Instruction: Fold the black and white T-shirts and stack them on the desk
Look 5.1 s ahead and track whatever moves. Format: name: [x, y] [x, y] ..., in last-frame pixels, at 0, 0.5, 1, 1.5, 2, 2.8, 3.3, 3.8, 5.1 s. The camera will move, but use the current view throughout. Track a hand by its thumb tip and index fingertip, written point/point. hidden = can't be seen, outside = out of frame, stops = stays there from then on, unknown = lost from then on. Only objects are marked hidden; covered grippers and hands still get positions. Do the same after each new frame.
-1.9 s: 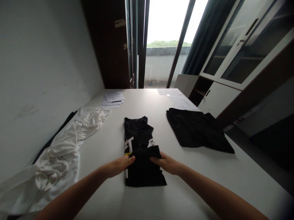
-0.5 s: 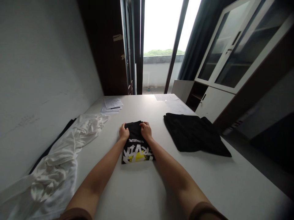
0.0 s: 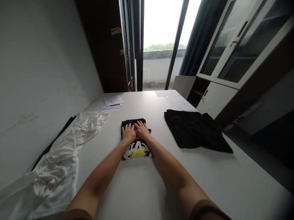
left hand: [134, 129]/[134, 124] [132, 126]/[129, 121] [130, 131]/[127, 125] [128, 136]/[125, 129] [129, 136]/[126, 129] [129, 135]/[126, 129] [128, 135]/[126, 128] stops
right hand: [135, 128]/[134, 123] [134, 126]/[136, 120] [139, 125]/[143, 121] [143, 132]/[147, 131] [145, 130]/[144, 130] [145, 130]/[145, 128] [143, 132]/[145, 131] [142, 135]/[140, 126] [143, 122]/[139, 116]

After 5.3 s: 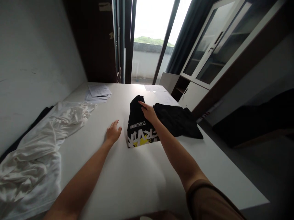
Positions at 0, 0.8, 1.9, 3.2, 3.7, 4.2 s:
black T-shirt with white and yellow print: [140, 125] [177, 121] [179, 123] stops
white T-shirt: [40, 147] [40, 147] [44, 143] [99, 131] [116, 127] [126, 128]
left hand: [120, 127]/[119, 120] [120, 128]/[119, 121] [79, 122]/[76, 118] [135, 125]/[135, 118] [105, 121]/[105, 123] [124, 124]/[122, 121]
right hand: [143, 108]/[139, 101] [180, 114]/[182, 110] [147, 129]/[145, 129] [135, 114]/[134, 117] [149, 110]/[149, 113] [153, 110]/[156, 106]

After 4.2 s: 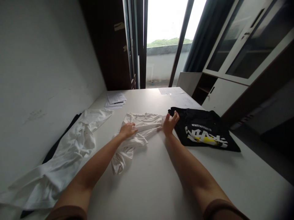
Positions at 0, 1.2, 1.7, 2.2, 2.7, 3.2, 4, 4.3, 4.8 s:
white T-shirt: [137, 134] [132, 132] [138, 133] [136, 133] [134, 132] [133, 139] [143, 148] [143, 149] [145, 147]
left hand: [136, 129]/[135, 127] [102, 116]/[104, 116] [136, 132]/[138, 128] [122, 130]/[123, 137] [119, 139]/[117, 140] [153, 162]/[145, 166] [151, 184]/[150, 185] [159, 184]/[155, 183] [135, 114]/[134, 115]
right hand: [167, 115]/[170, 111] [149, 132]/[149, 124] [151, 122]/[151, 119] unknown

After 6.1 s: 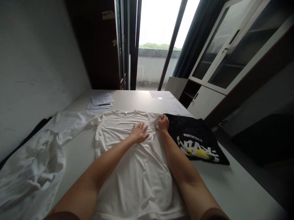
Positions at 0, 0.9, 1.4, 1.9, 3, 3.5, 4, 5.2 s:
white T-shirt: [134, 159] [128, 162] [128, 163] [128, 161] [124, 160] [119, 161] [117, 165] [118, 161]
left hand: [150, 135]/[148, 126] [125, 121]/[127, 119] [122, 125]/[117, 119] [117, 126]/[118, 121] [161, 194]/[161, 194] [151, 195]/[146, 196] [151, 219]/[160, 215] [130, 198]/[132, 176]
right hand: [161, 117]/[161, 117] [132, 107]/[130, 109] [136, 117]/[135, 118] [131, 119]/[131, 114] [132, 128]/[132, 123] [134, 125]/[134, 120] [135, 123]/[135, 119] [123, 129]/[125, 124]

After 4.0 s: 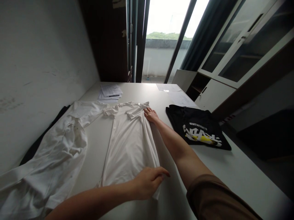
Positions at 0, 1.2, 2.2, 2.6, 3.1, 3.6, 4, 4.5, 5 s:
white T-shirt: [131, 145] [131, 142] [129, 139] [128, 140] [135, 144] [136, 143] [135, 144] [132, 145] [136, 143]
left hand: [163, 178]/[170, 177] [145, 166]/[146, 152] [140, 169]/[137, 169] [155, 189]/[153, 188] [160, 198]/[164, 188] [152, 185]/[156, 171] [151, 181]/[155, 165] [151, 181]/[155, 163] [143, 163]/[146, 150]
right hand: [144, 113]/[144, 109] [134, 117]/[135, 113] [147, 109]/[147, 109] [145, 107]/[148, 108] [150, 105]/[150, 105] [138, 110]/[141, 107] [132, 108]/[134, 106] [115, 113]/[117, 111] [135, 102]/[135, 105]

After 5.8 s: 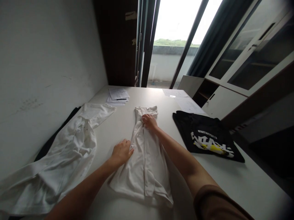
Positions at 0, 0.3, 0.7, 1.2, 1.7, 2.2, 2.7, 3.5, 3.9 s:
white T-shirt: [146, 149] [146, 146] [150, 144] [152, 147] [152, 145] [152, 142] [153, 143] [153, 144] [154, 146]
left hand: [132, 149]/[131, 148] [138, 152]/[137, 145] [151, 167]/[152, 162] [168, 195]/[165, 182] [167, 195]/[168, 176] [168, 196]/[171, 172] [168, 195]/[169, 170] [144, 153]/[149, 146] [148, 150]/[149, 153]
right hand: [144, 118]/[143, 117] [141, 119]/[140, 115] [144, 112]/[142, 112] [142, 117]/[143, 113] [138, 113]/[141, 110] [146, 102]/[146, 104] [144, 109]/[144, 108] [162, 138]/[157, 135] [166, 160]/[162, 159]

